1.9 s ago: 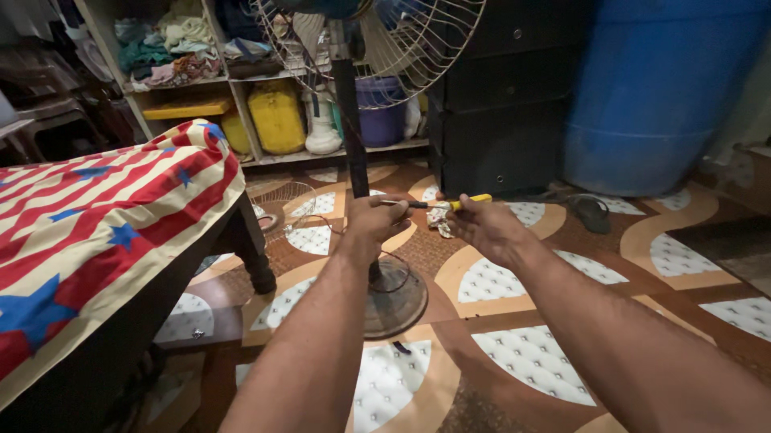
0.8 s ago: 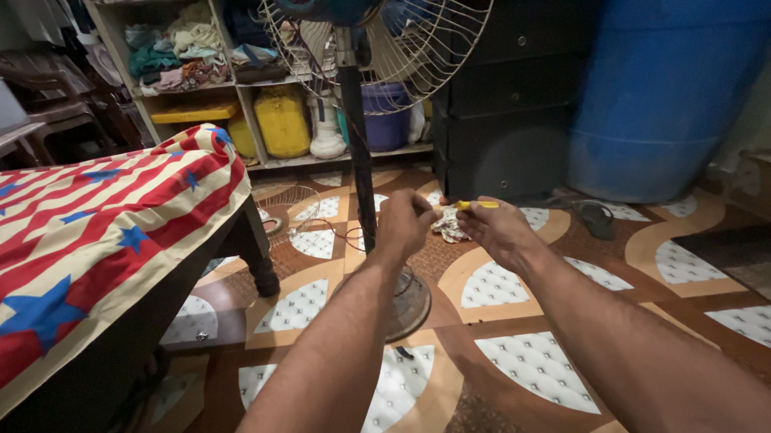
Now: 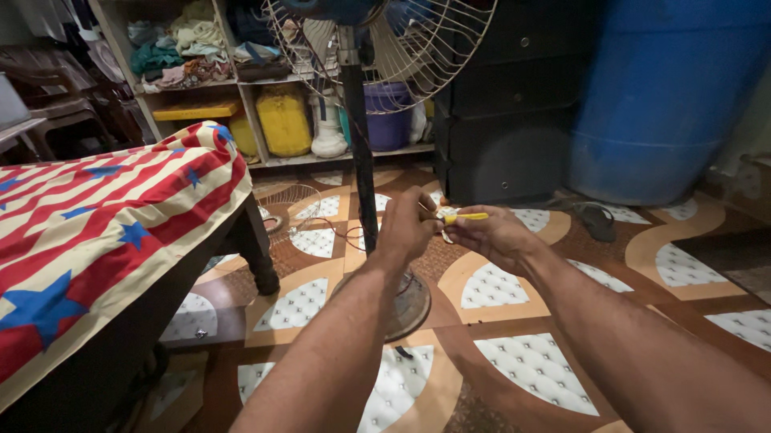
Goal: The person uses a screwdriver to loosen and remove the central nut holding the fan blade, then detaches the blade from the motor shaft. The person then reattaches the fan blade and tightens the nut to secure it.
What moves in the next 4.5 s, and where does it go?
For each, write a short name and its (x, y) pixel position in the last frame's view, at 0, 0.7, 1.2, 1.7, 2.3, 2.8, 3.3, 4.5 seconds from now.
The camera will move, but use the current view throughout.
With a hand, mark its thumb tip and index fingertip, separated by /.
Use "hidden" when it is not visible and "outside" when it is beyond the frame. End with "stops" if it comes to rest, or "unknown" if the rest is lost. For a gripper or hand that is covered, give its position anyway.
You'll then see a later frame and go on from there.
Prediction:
yellow-handled screwdriver: (452, 219) (452, 213) (449, 226) (432, 226) (449, 340) (452, 339) (440, 297) (461, 358)
pedestal fan with wire guard: (352, 81) (352, 81) (352, 81) (352, 81) (352, 81) (352, 81) (352, 81) (361, 147)
left hand: (438, 221)/(431, 207) (440, 209)/(431, 217) (435, 217)/(426, 220) (426, 219)/(416, 220) (362, 254)/(359, 267) (364, 257)/(356, 265) (389, 235)/(358, 228) (370, 194)/(344, 174)
right hand: (460, 217)/(453, 216) (469, 205)/(459, 212) (456, 225)/(449, 238) (426, 240)/(427, 232) (444, 339)/(444, 328) (449, 341)/(450, 337) (436, 297)/(440, 296) (459, 371)/(464, 365)

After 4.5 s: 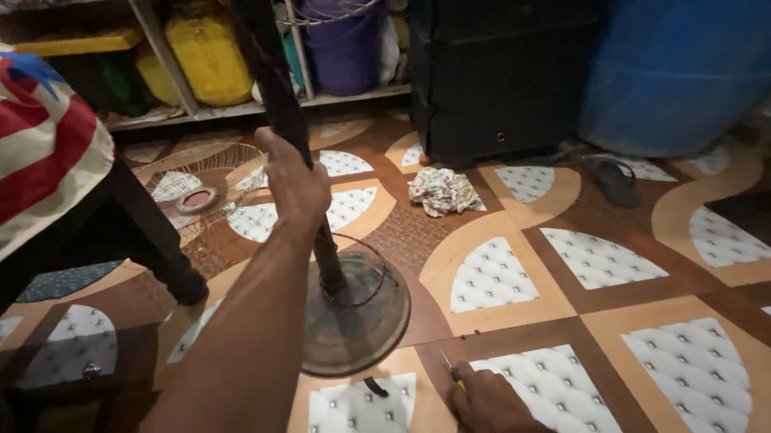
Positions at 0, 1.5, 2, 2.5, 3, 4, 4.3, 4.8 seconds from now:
yellow-handled screwdriver: (457, 378) (507, 321) (503, 278) (525, 243) (547, 187) (638, 82) outside outside
pedestal fan with wire guard: (275, 84) outside outside (322, 9) (289, 33) outside hidden hidden
left hand: (318, 162)/(271, 133) (358, 183)/(347, 175) (348, 145)/(332, 164) (383, 204)/(377, 196) (363, 177)/(353, 189) (386, 142)/(365, 139) outside unknown
right hand: (455, 397)/(460, 385) (514, 331)/(516, 330) (490, 275)/(497, 275) (499, 231)/(507, 237) (498, 187)/(496, 189) (572, 70)/(560, 76) outside outside

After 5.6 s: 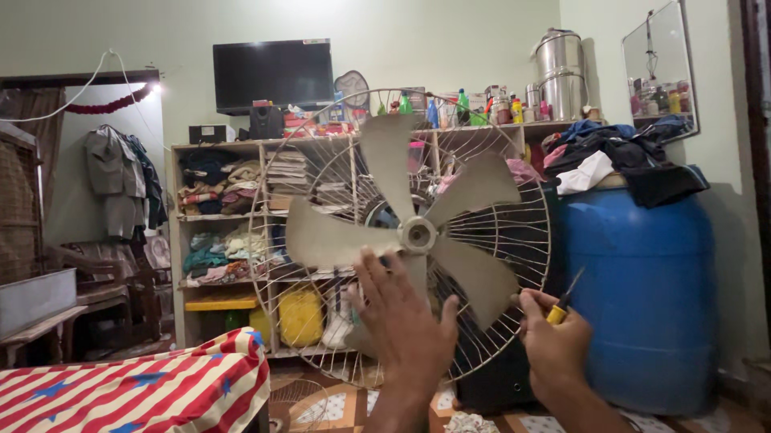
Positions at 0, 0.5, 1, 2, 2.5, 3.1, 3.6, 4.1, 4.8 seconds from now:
yellow-handled screwdriver: (560, 308) (544, 306) (505, 303) (486, 306) (477, 305) (477, 312) (480, 313) (481, 319) (475, 314)
left hand: (460, 296)/(391, 245) (444, 284)/(393, 251) (431, 294)/(380, 240) (425, 296)/(385, 255) (440, 304)/(438, 301) (437, 301)/(430, 302) (415, 285)/(411, 298) (419, 290)/(411, 291) (429, 294)/(423, 292)
right hand: (524, 296)/(524, 291) (509, 297)/(508, 294) (473, 301)/(472, 298) (455, 302)/(453, 300) (446, 304)/(438, 301) (453, 303)/(445, 308) stops

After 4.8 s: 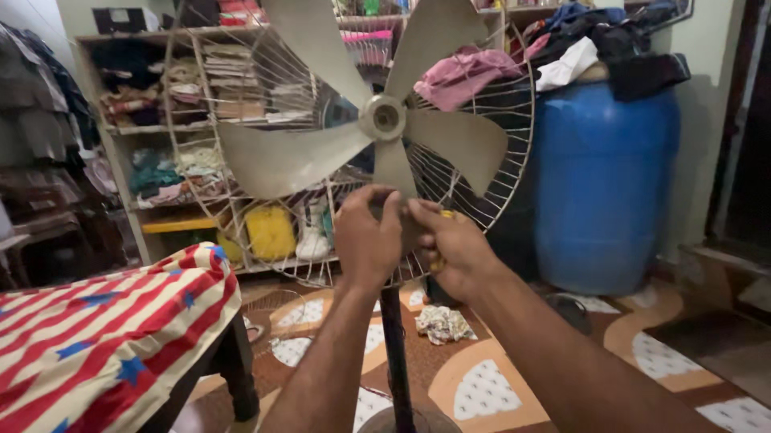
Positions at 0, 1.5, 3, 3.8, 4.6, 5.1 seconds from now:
yellow-handled screwdriver: (446, 214) (456, 202) (471, 94) (445, 162) (421, 182) (555, 111)
pedestal fan with wire guard: (388, 235) (388, 235) (382, 224) (379, 222) (386, 203) (384, 200)
grey five-wing fan blade: (384, 118) (384, 116) (377, 110) (382, 128) (357, 122) (337, 115)
left hand: (393, 194)/(387, 193) (379, 179)/(379, 181) (422, 111)/(375, 47) (419, 159)/(415, 75) (378, 160)/(378, 104) (338, 130)/(360, 106)
right hand: (417, 205)/(416, 208) (424, 191)/(427, 199) (450, 88)/(452, 96) (427, 160)/(417, 175) (409, 162)/(391, 174) (542, 93)/(532, 109)

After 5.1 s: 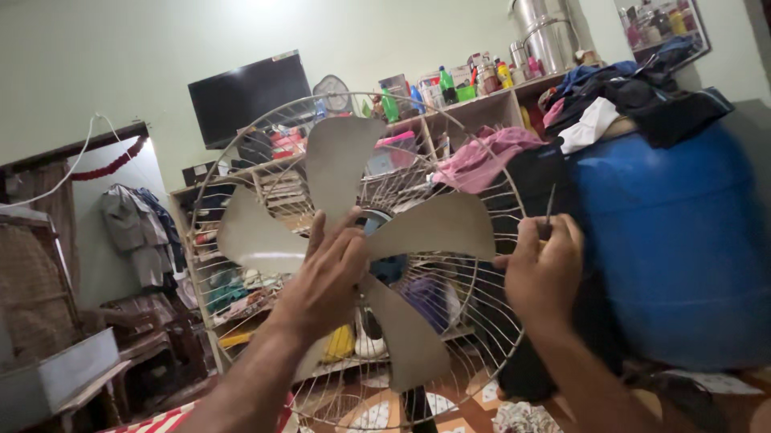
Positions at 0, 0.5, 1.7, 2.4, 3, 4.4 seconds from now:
yellow-handled screwdriver: (546, 226) (510, 227) (516, 233) (464, 267) (436, 270) (391, 344)
pedestal fan with wire guard: (388, 339) (365, 330) (372, 344) (389, 345) (375, 354) (375, 343)
grey five-wing fan blade: (343, 259) (298, 280) (329, 271) (332, 277) (329, 273) (337, 281)
left hand: (347, 269)/(362, 248) (315, 282)/(291, 261) (331, 291)/(324, 242) (339, 296)/(328, 249) (333, 273)/(326, 245) (303, 197)/(297, 212)
right hand: (526, 214)/(524, 224) (491, 214)/(494, 223) (498, 227)/(510, 223) (420, 270)/(421, 262) (397, 271)/(399, 261) (384, 352)/(388, 332)

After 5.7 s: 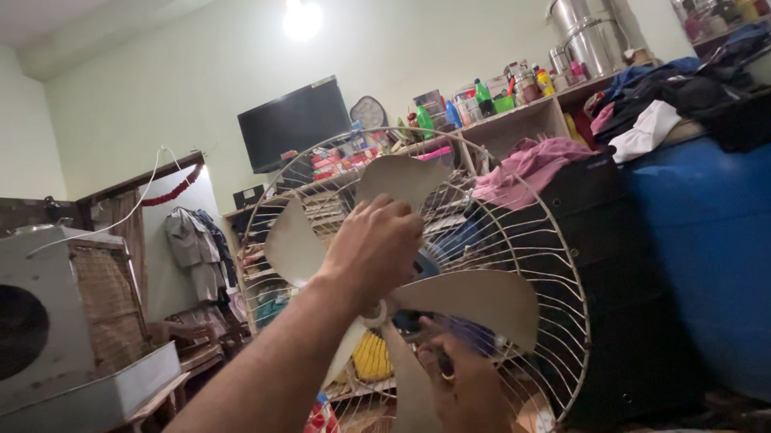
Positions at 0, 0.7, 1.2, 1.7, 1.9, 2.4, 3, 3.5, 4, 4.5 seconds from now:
yellow-handled screwdriver: (443, 364) (395, 400) (419, 377) (429, 257) (426, 283) (443, 278) (411, 287) (403, 265) (398, 274) (390, 263)
pedestal fan with wire guard: (416, 361) (411, 360) (407, 360) (396, 354) (395, 364) (392, 364) (397, 358) (391, 350) (384, 343) (366, 352)
grey five-wing fan blade: (373, 308) (367, 314) (366, 313) (356, 305) (357, 308) (352, 304) (353, 301) (349, 300) (345, 300) (328, 296)
left hand: (409, 242)/(409, 242) (417, 282)/(406, 285) (402, 262)/(420, 251) (355, 227)/(352, 218) (344, 228)/(342, 220) (325, 232)/(331, 231) (321, 234)/(326, 234) (302, 246)/(310, 239) (303, 252)/(310, 238) (298, 273)/(305, 269)
right hand: (423, 353)/(428, 344) (387, 392)/(395, 378) (402, 365)/(411, 349) (410, 286)/(420, 286) (403, 309)/(411, 314) (412, 300)/(415, 301) (410, 298)/(404, 279) (386, 284)/(381, 268) (379, 287)/(379, 268) (374, 279)/(373, 260)

